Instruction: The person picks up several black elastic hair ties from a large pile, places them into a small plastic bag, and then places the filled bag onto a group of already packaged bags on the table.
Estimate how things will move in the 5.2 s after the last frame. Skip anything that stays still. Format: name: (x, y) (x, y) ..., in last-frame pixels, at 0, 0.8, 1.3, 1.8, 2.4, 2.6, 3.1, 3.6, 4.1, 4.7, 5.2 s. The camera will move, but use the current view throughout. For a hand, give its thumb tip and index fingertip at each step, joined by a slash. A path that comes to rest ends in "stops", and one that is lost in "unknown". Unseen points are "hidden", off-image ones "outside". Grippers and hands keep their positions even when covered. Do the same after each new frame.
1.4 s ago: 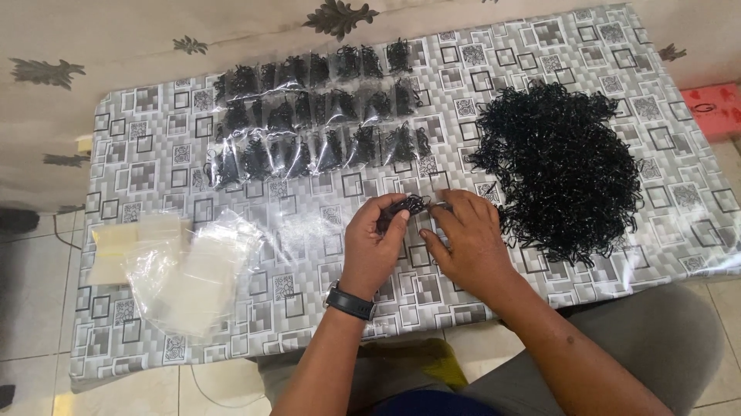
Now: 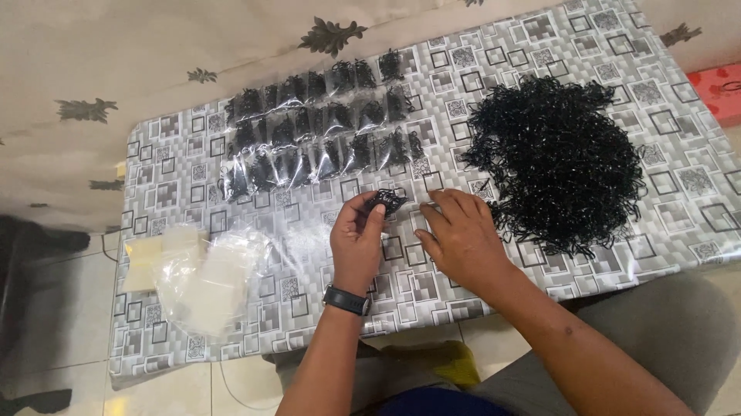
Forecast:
small clear bag of black hair ties: (384, 203) (276, 151) (224, 109) (244, 106) stops
small clear plastic bag: hidden hidden hidden hidden hidden hidden hidden (247, 266) (287, 257) (352, 238) (355, 241)
left hand: (380, 208)/(374, 195) (272, 152)/(265, 149) (216, 120)/(204, 109) (292, 134)/(292, 120) (314, 155)/(306, 138) (326, 171)/(313, 145) (350, 285)/(345, 263) (253, 282)/(254, 264) (274, 269)/(280, 254) (395, 272)/(380, 238) (372, 271)/(348, 234)
right hand: (419, 231)/(422, 209) (411, 249)/(408, 233) (407, 245)/(402, 233) (407, 245)/(402, 231) (408, 239)/(406, 231) (417, 231)/(417, 214) (430, 230)/(430, 217) (448, 191)/(448, 191) (437, 199)/(440, 195) (409, 233)/(405, 229) (419, 217)/(414, 214)

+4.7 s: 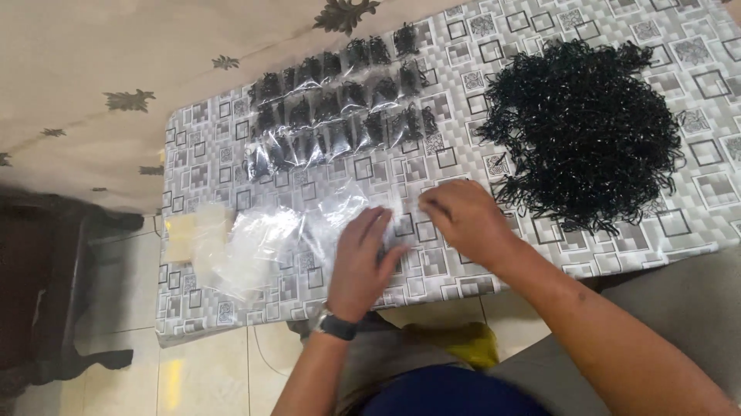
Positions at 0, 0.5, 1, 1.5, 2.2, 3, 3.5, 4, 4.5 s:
small clear plastic bag: (365, 213) (370, 216) (403, 214) (430, 196) (422, 186) (419, 195) (406, 200) (406, 206) (409, 195)
left hand: (406, 246)/(393, 212) (385, 245)/(363, 210) (405, 244)/(378, 200) (422, 199)/(428, 182) (420, 186)/(415, 165) (405, 190)/(407, 181) (391, 199)/(399, 183) (383, 188)/(412, 181) (395, 189)/(413, 176)
right hand: (423, 209)/(419, 205) (432, 192)/(428, 189) (443, 195)/(443, 185) (446, 201)/(443, 198) (436, 181)/(437, 179) (434, 188)/(440, 186) (426, 193)/(435, 183) (421, 202)/(417, 200) (425, 196)/(411, 192)

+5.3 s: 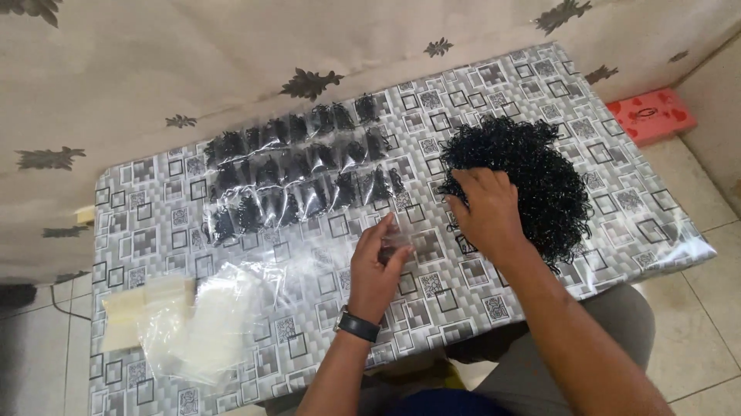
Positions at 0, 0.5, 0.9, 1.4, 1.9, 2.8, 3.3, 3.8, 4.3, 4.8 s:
small clear plastic bag: (394, 240) (398, 248) (402, 248) (401, 250) (372, 235) (419, 247) stops
bunch of black hair ties: (456, 185) (439, 216) (418, 230) (403, 245) (371, 236) (419, 246) stops
left hand: (414, 251)/(393, 217) (417, 250)/(397, 214) (426, 258)/(404, 215) (421, 257)/(401, 214) (398, 239)/(366, 201) (439, 257)/(417, 212) (441, 259)/(419, 213) (437, 258)/(414, 212) stops
right hand: (451, 198)/(455, 176) (441, 217)/(440, 208) (425, 231)/(418, 229) (427, 234)/(423, 232) (432, 247)/(422, 246) (474, 218)/(473, 210) (446, 231)/(444, 220) (463, 211)/(452, 200) (474, 216)/(469, 204) (488, 218)/(494, 194)

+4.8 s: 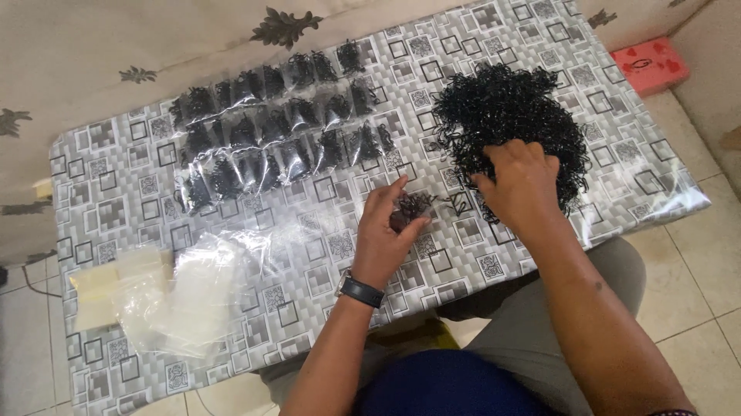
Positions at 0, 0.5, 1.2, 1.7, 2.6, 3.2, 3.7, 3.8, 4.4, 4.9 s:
small clear plastic bag: (410, 210) (412, 209) (412, 205) (411, 203) (405, 206) (388, 197) (400, 204) (402, 206) (397, 202) (392, 201)
bunch of black hair ties: (411, 208) (413, 207) (411, 205) (411, 203) (405, 206) (387, 198) (400, 204) (402, 206) (396, 202) (392, 201)
bunch of black hair ties: (483, 165) (451, 179) (423, 192) (421, 196) hidden hidden hidden hidden hidden hidden
left hand: (428, 220)/(402, 175) (429, 219)/(406, 175) (430, 220)/(405, 174) (420, 214)/(404, 177) (419, 216)/(412, 197) (405, 208)/(390, 184) (412, 212)/(406, 196) (416, 215)/(410, 198) (414, 215)/(403, 189) (409, 207)/(400, 183)
right hand: (482, 178)/(487, 153) (439, 187)/(435, 173) (435, 183)/(428, 177) (439, 178)/(421, 166) (425, 186)/(419, 187) (454, 192)/(453, 178) (456, 187)/(449, 185) (443, 185)/(439, 182) (449, 170)/(432, 164) (431, 205)/(428, 193)

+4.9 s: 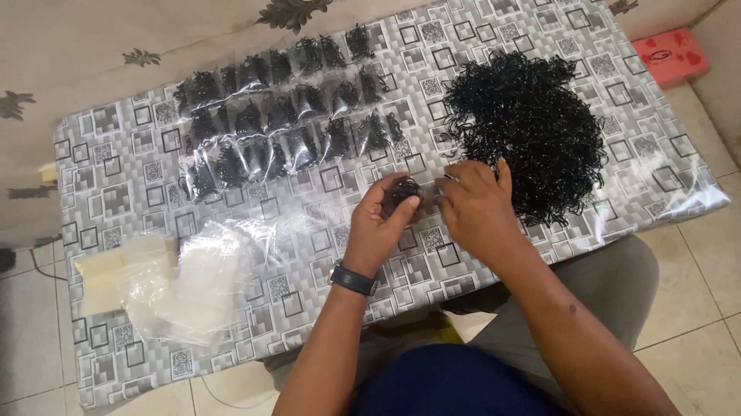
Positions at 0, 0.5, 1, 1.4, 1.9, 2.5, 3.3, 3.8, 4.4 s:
small clear plastic bag: (402, 194) (336, 172) (251, 68) (269, 60) (274, 66) stops
small clear plastic bag: hidden hidden hidden hidden hidden hidden (259, 278) (301, 241) (406, 225)
bunch of black hair ties: (402, 194) (335, 172) (251, 65) (269, 58) hidden hidden hidden hidden hidden
left hand: (420, 201)/(411, 176) (351, 172)/(341, 160) (262, 70)/(245, 59) (272, 68)/(246, 42) (308, 87)/(297, 73) (329, 279)/(306, 255) (251, 285)/(254, 275) (297, 242)/(301, 235) (406, 216)/(406, 204)
right hand: (441, 199)/(439, 186) (421, 239)/(414, 223) (419, 239)/(412, 222) (417, 237)/(411, 220) (415, 237)/(411, 222) (408, 224)/(420, 192) (417, 235)/(421, 212) (415, 234)/(418, 214) (422, 211)/(418, 224)

